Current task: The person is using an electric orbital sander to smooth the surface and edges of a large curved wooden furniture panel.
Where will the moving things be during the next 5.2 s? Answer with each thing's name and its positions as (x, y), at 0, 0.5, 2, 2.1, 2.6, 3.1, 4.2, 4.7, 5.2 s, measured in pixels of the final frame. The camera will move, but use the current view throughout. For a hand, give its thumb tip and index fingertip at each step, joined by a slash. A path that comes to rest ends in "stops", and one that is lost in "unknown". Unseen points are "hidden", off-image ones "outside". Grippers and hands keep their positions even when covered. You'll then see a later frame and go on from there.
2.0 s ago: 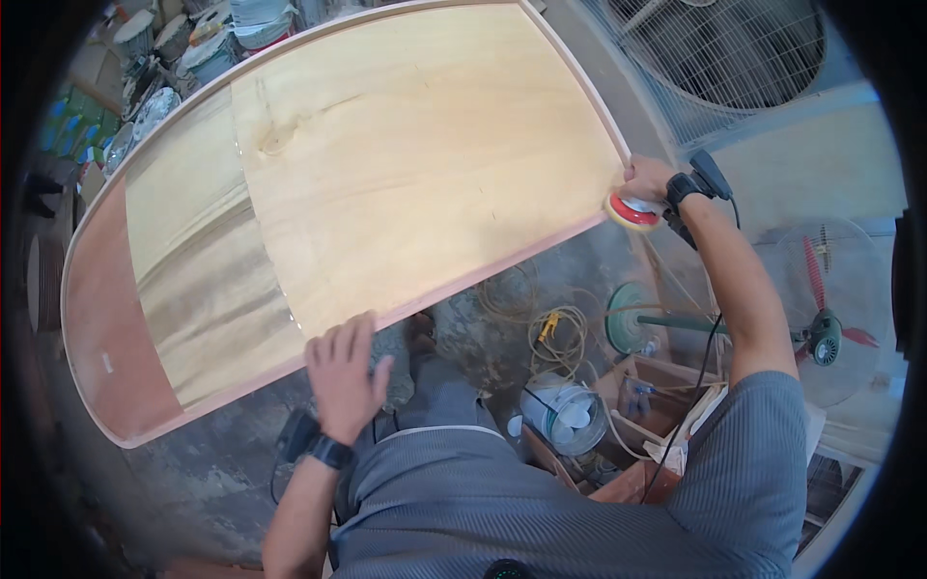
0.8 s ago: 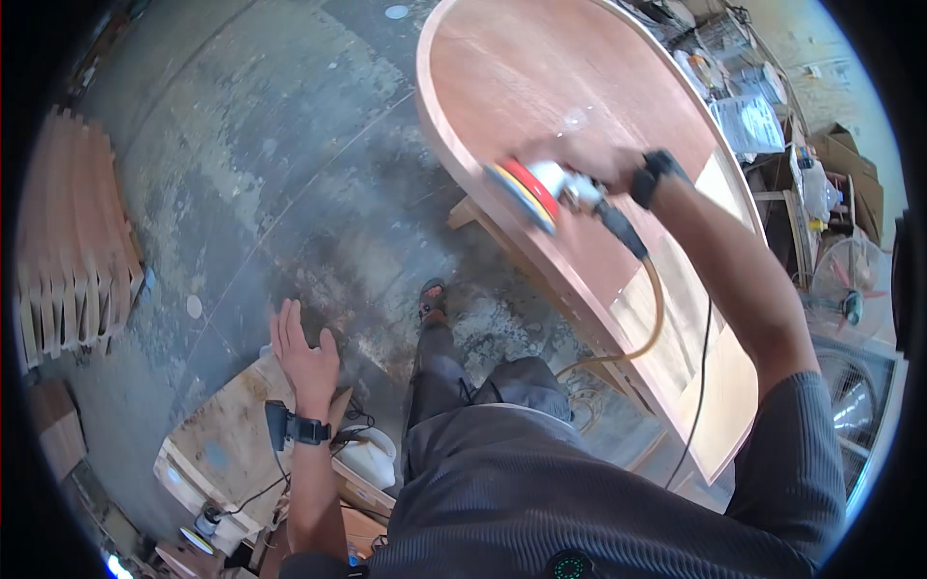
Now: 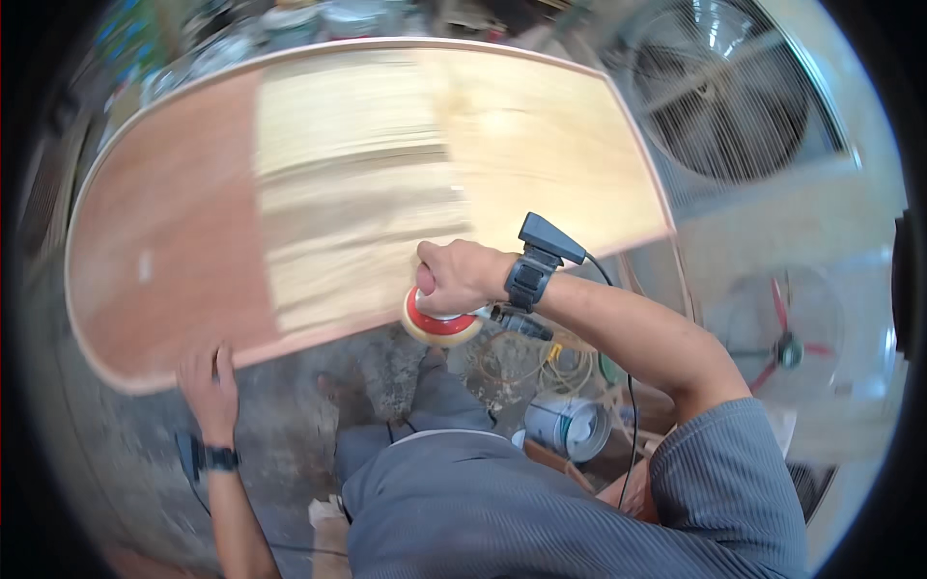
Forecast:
red and silver orbital sander: (445, 311) (641, 239) (225, 334) (201, 341) (262, 326) (262, 318) (185, 324) (156, 329) (123, 308)
left hand: (220, 353)/(216, 346) (408, 341)/(400, 306) (196, 357)/(189, 319) (178, 354)/(173, 318) (181, 362)/(173, 337) (132, 341)/(124, 308) (124, 330)/(123, 311) (123, 331)/(122, 311) (100, 289)/(103, 271)
right hand: (422, 300)/(435, 279) (633, 229)/(644, 217) (213, 339)/(219, 297) (194, 345)/(200, 305) (252, 327)/(278, 286) (240, 304)/(283, 284) (179, 320)/(205, 303) (158, 318)/(170, 312) (121, 290)/(139, 314)

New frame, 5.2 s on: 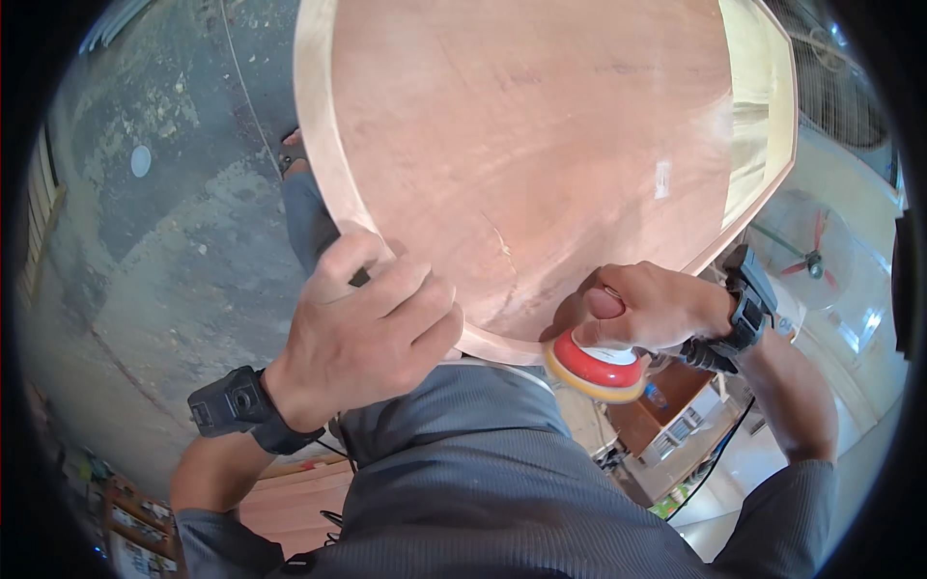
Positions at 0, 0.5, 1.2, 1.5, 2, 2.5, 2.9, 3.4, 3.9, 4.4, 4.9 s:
red and silver orbital sander: (601, 355) (511, 296) outside outside outside outside (513, 42) (477, 284) (595, 370) (655, 326) (520, 381)
worn grey sanding disc: hidden hidden outside outside outside outside (458, 26) hidden hidden hidden hidden
left hand: (454, 346)/(433, 314) (339, 204)/outside (330, 206)/(352, 7) (318, 147)/(356, 4) (300, 83)/(356, 2) (290, 78)/outside (290, 66)/outside outside (380, 251)/(368, 231) (458, 383)/(483, 341) (341, 265)/(370, 226)
right hand: (580, 336)/(571, 332) (496, 218)/(490, 256) outside outside outside outside outside/(502, 8) (481, 215)/(480, 240) (590, 350)/(599, 324) (662, 332)/(675, 309) (522, 409)/(545, 339)

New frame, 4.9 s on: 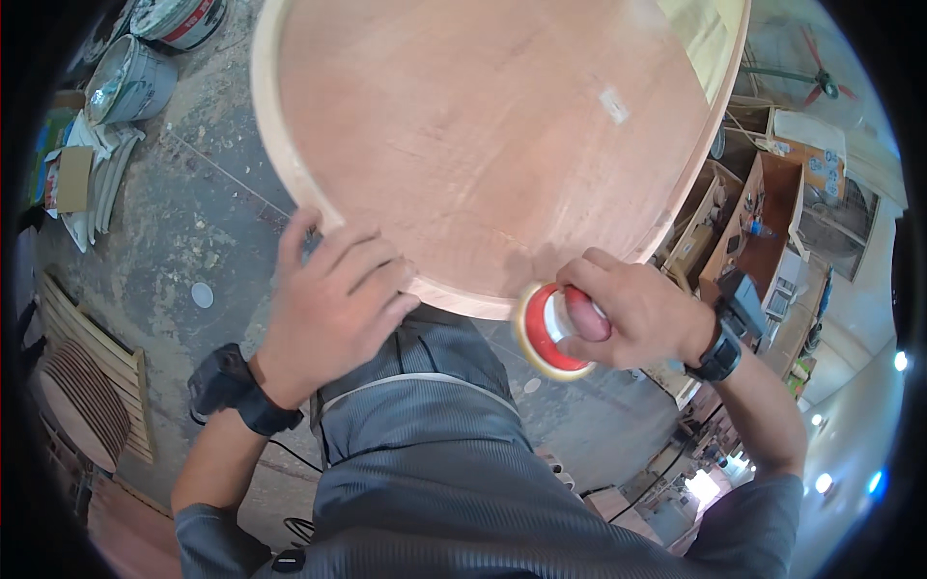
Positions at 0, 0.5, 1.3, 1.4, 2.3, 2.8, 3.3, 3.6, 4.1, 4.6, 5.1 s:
red and silver orbital sander: (562, 324) (335, 133) outside (340, 11) (646, 260) (561, 310) (501, 307) (354, 220) (419, 22) (451, 53) (451, 53)
left hand: (398, 301)/(401, 270) (298, 224)/(277, 128) (252, 126)/(280, 79) (246, 88)/(269, 49) (369, 279)/(377, 253) (436, 341)/(465, 301) (283, 223)/(329, 195) (218, 162)/(226, 100) (219, 295)/(215, 267) outside unknown
right hand: (571, 346)/(569, 285) (295, 152)/(356, 113) outside outside (649, 269)/(669, 235) (574, 336)/(592, 292) (499, 341)/(520, 298) (351, 255)/(355, 197) (388, 32)/outside (330, 135)/(373, 94) (142, 347)/(168, 295)

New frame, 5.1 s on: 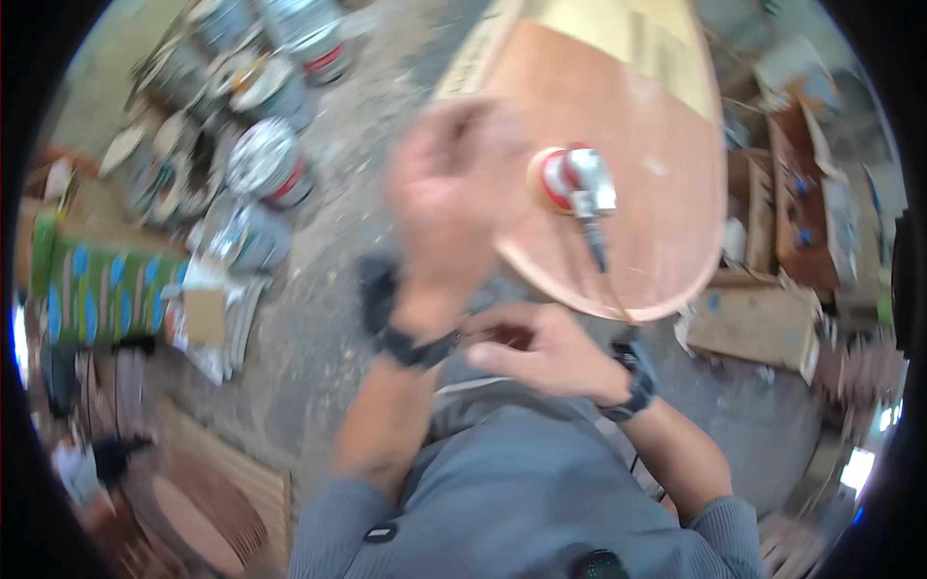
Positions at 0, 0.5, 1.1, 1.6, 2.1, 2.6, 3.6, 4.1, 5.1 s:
right hand: (471, 356)/(468, 335) (528, 354)/(529, 346) unknown

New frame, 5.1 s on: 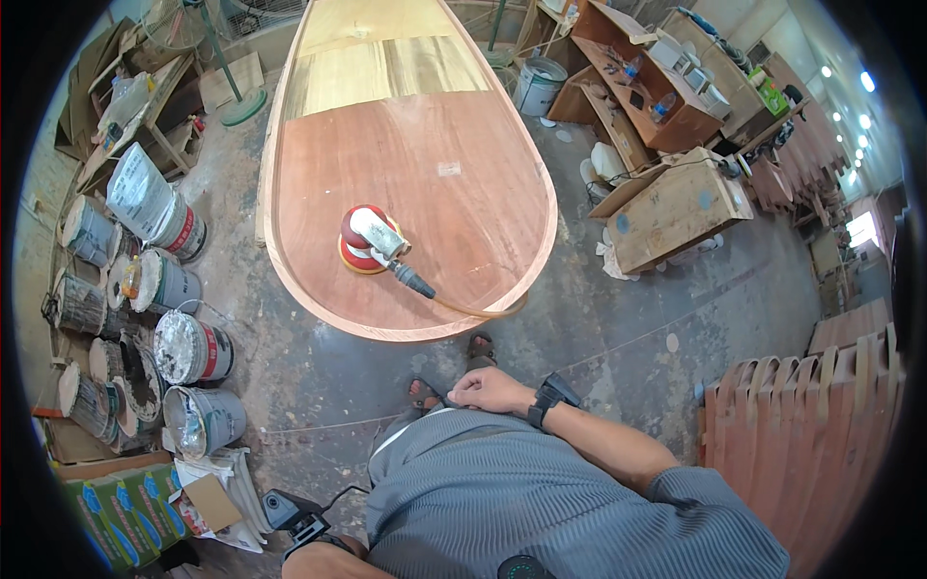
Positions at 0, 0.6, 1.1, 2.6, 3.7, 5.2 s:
red and silver orbital sander: (372, 236) (372, 236) (372, 236) (566, 266) (647, 309) (726, 132)
worn grey sanding disc: hidden hidden hidden (554, 240) hidden (693, 158)
left hand: outside outside outside (445, 348)/(451, 324) (525, 288)/(522, 252) (680, 167)/(683, 181)
right hand: (448, 396)/(457, 400) (450, 397)/(457, 402) (450, 399)/(457, 404) (589, 226)/(557, 215) (620, 330)/(635, 308) (717, 161)/(707, 149)

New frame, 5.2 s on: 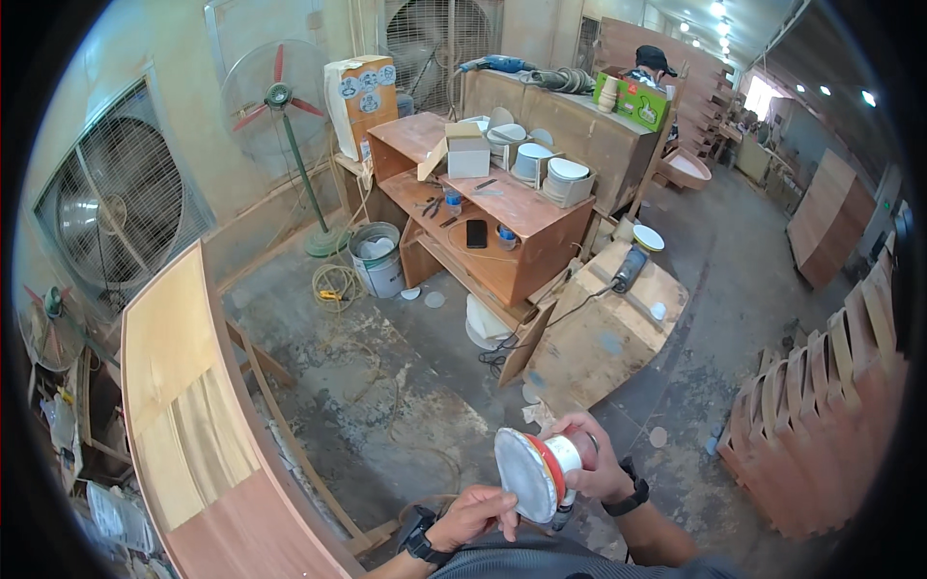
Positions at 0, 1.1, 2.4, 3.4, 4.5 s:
red and silver orbital sander: (553, 463) (554, 318) (543, 345) (548, 329) (613, 249)
worn grey sanding disc: (523, 475) (438, 326) hidden hidden hidden
fresh light blue sanding disc: hidden hidden hidden (549, 147) (568, 194)
left hand: (507, 495)/(514, 521) (417, 317)/(423, 331) (523, 178)/(530, 166) (536, 147)/(532, 143) (554, 158)/(590, 174)
right hand: (562, 482)/(551, 430) (554, 320)/(559, 310) (534, 343)/(562, 349) (538, 326)/(567, 332) (597, 251)/(634, 247)

